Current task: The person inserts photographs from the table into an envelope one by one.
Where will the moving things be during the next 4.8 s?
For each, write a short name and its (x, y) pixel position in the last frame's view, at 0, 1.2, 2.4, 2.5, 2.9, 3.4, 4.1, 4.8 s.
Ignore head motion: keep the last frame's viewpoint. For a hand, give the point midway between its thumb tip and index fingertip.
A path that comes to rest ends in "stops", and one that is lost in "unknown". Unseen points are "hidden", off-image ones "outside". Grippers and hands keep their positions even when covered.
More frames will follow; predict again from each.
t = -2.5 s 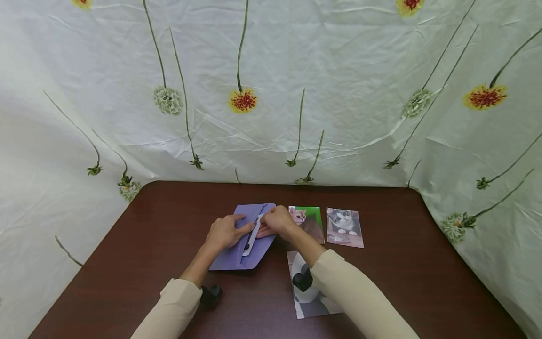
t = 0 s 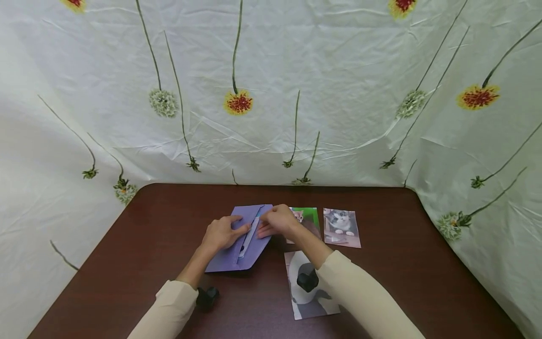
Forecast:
right hand: (249, 219) (305, 198) (345, 204) (346, 204) (347, 207) (346, 209) (343, 212) (343, 214)

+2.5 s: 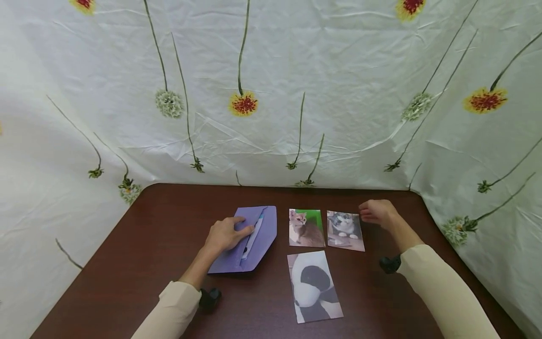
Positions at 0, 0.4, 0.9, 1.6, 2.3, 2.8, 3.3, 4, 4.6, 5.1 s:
right hand: (350, 206) (351, 210) (350, 211) (347, 214) (347, 217) (346, 216) (344, 216) (346, 217) (345, 219) (349, 213)

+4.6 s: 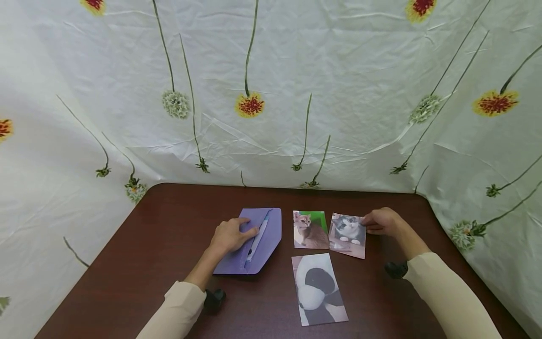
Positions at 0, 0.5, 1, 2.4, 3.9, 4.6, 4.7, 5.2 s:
gray and white kitten photo: (347, 235) (351, 231) (353, 224) (317, 222) (274, 235) (272, 237) (270, 238) (265, 237)
right hand: (350, 221) (354, 215) (357, 210) (320, 206) (281, 217) (277, 220) (275, 220) (269, 217)

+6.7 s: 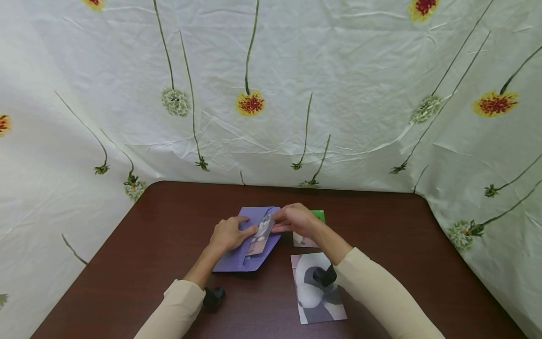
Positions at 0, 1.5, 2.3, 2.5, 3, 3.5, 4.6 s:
right hand: (260, 217) (253, 220) stops

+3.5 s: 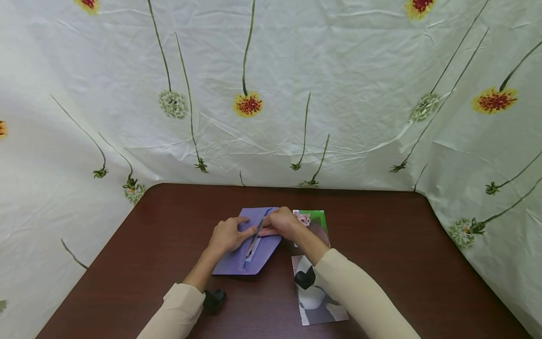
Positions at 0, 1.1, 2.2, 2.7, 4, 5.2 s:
right hand: (251, 223) (250, 223) (270, 220) (293, 229) (319, 250) (316, 255)

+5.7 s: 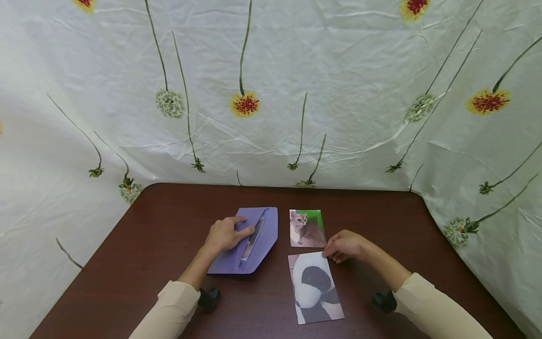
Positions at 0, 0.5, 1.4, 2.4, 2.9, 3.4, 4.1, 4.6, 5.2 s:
large panda photo: (315, 286) (315, 286) (314, 277) (316, 266) (318, 260) (316, 250) (307, 235) (295, 234) (284, 239)
right hand: (312, 255) (313, 255) (314, 245) (318, 237) (319, 233) (321, 225) (315, 214) (305, 214) (295, 218)

